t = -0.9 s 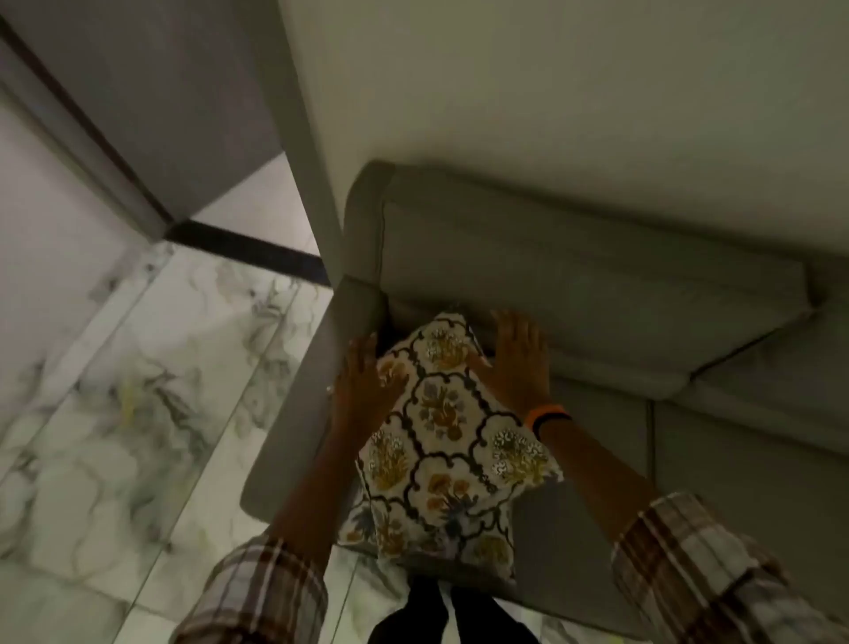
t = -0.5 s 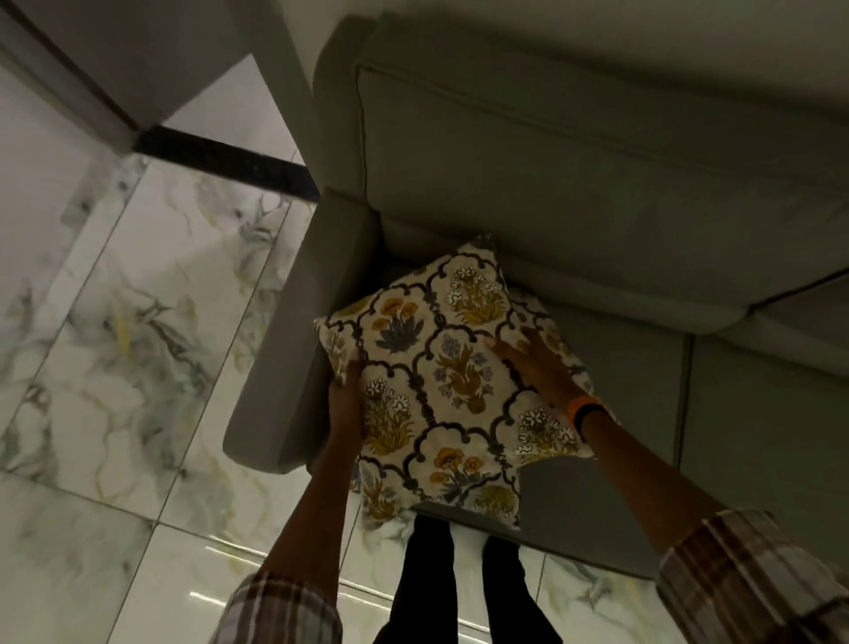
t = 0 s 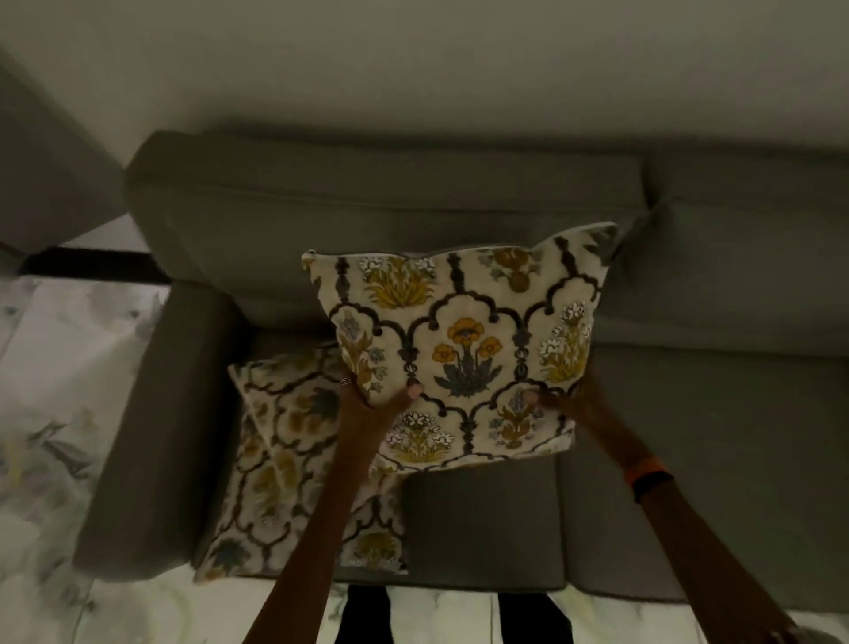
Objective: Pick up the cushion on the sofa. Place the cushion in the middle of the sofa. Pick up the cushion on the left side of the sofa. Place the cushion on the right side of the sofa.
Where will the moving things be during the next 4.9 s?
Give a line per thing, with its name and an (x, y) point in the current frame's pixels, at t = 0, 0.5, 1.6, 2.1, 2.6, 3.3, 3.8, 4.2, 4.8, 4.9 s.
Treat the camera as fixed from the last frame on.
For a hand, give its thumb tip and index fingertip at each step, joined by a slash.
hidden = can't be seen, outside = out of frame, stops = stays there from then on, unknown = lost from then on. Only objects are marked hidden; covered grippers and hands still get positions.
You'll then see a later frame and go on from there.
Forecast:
floral patterned cushion: (462, 348) (602, 353) (588, 347) stops
floral patterned cushion: (302, 414) (302, 414) (330, 407) (333, 418) (676, 438) outside outside outside (831, 385) (831, 385)
left hand: (422, 390)/(369, 356) (572, 383)/(521, 342) (342, 402)/(294, 386) (301, 413)/(252, 423) (539, 458)/(528, 459) outside/(845, 346) outside/(848, 358) outside/(801, 370) (486, 476)/(477, 445) (413, 467)/(404, 434)
right hand: (527, 398)/(542, 342) (637, 401)/(673, 359) (421, 385)/(440, 375) (403, 388)/(416, 376) (653, 446)/(643, 404) outside outside outside (515, 468)/(539, 444) (456, 461)/(482, 438)

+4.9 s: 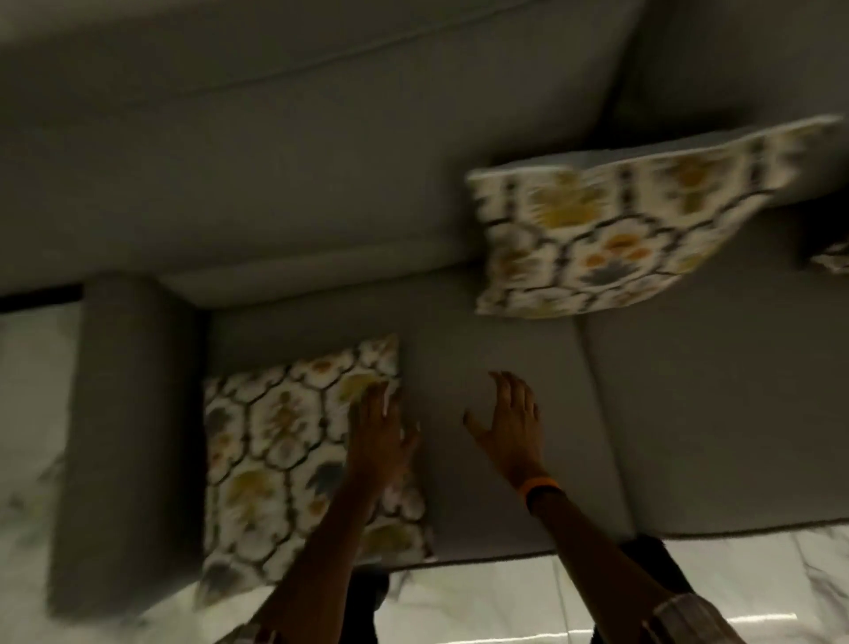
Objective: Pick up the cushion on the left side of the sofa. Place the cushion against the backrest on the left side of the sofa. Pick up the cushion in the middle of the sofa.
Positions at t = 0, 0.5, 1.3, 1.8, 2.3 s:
floral patterned cushion: (302, 465) (272, 419) (251, 312) stops
left hand: (413, 432)/(396, 395) (214, 416)/(202, 400) (305, 396)/(245, 382) (581, 301)/(511, 247) (579, 291)/(524, 267)
right hand: (464, 415)/(493, 380) (288, 408)/(334, 356) (358, 376)/(411, 317) (665, 278)/(705, 222) (668, 265)/(689, 224)

